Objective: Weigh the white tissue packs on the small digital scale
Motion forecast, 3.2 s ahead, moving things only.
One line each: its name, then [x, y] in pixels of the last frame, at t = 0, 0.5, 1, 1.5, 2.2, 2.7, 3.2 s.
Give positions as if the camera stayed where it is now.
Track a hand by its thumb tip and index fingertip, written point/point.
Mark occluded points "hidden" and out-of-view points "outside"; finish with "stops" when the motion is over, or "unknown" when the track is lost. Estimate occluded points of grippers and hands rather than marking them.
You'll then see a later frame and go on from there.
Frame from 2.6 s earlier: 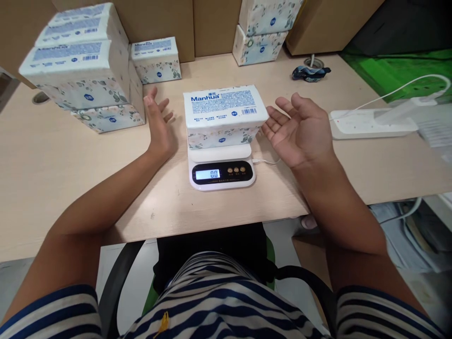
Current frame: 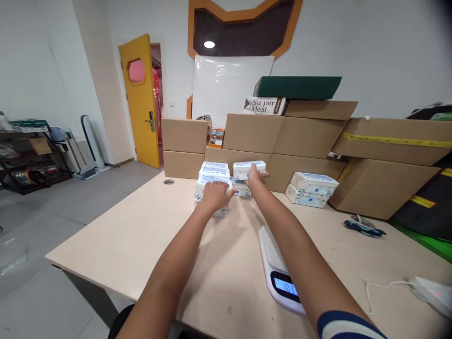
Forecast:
white floral tissue pack: [314, 184] [314, 184] [314, 184] [314, 184] [314, 184] [335, 175] [333, 177]
left hand: [234, 189]/[228, 192] [230, 185]/[224, 174] [246, 186]/[235, 148] [322, 191]/[312, 157] [324, 181]/[310, 164] [337, 186]/[321, 171] [329, 190]/[323, 170]
right hand: [246, 166]/[255, 164] [267, 197]/[273, 184] [313, 238]/[304, 224] [283, 251]/[285, 223] [288, 255]/[276, 241] [286, 251]/[279, 235] [273, 254]/[266, 228]

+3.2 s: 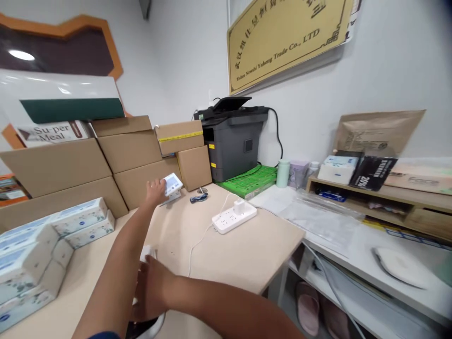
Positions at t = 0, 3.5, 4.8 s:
white floral tissue pack: [170, 186] [140, 263] [140, 263]
right hand: [120, 318]/[116, 285] [156, 267]/[171, 224] [151, 272]/[171, 225]

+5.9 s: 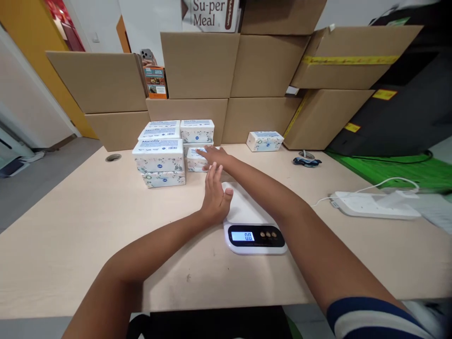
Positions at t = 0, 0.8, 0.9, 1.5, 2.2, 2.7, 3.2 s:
left hand: [229, 191]/[222, 164] [241, 214]/[241, 178] [242, 214]/[241, 178] [245, 216]/[243, 179] [247, 216]/[251, 184] [246, 208]/[249, 182] [236, 191]/[240, 178]
right hand: [203, 168]/[196, 150] [201, 165]/[191, 147] [201, 165]/[191, 148] [202, 164]/[193, 151] [253, 139]/[252, 141] [260, 146]/[274, 137] [263, 150]/[273, 136]

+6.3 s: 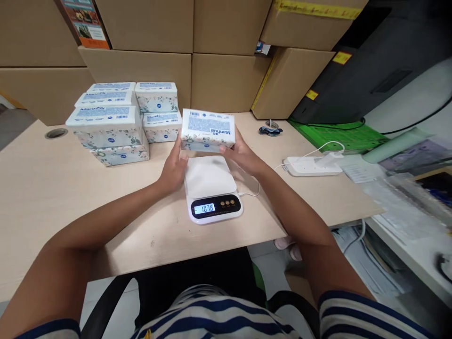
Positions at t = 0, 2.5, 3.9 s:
white floral tissue pack: [208, 131] [214, 162] [214, 162]
left hand: [191, 159]/[189, 129] [173, 148]/[184, 140] [164, 145]/[181, 145]
right hand: [217, 152]/[217, 124] [266, 146]/[250, 136] [263, 144]/[252, 137]

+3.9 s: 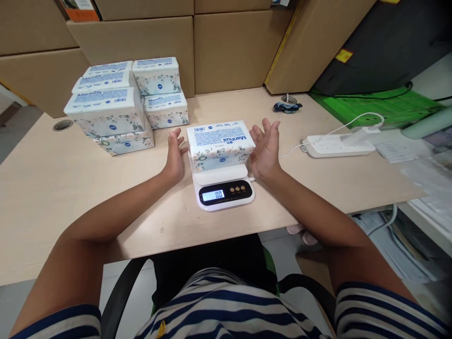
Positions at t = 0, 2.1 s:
white floral tissue pack: [220, 145] [205, 134]
right hand: [276, 121]/[263, 115] [216, 148]/[206, 105]

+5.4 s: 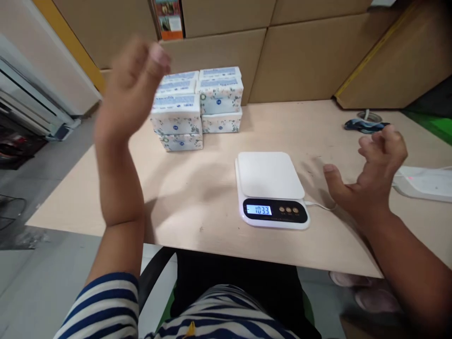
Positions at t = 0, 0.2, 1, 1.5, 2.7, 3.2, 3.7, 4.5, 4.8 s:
left hand: [171, 55]/[174, 73] [190, 87]/[176, 81] [178, 107]/[161, 97] [177, 111]/[170, 96] [173, 112]/[179, 118] [175, 113]/[181, 109] [174, 108]/[181, 115] stops
right hand: [319, 172]/[361, 141] [318, 171]/[361, 141] [315, 169]/[350, 137] [311, 168]/[341, 138] [312, 168]/[337, 140] [312, 167]/[336, 140] [313, 167]/[341, 138] [312, 168]/[345, 137] [310, 168]/[341, 138]

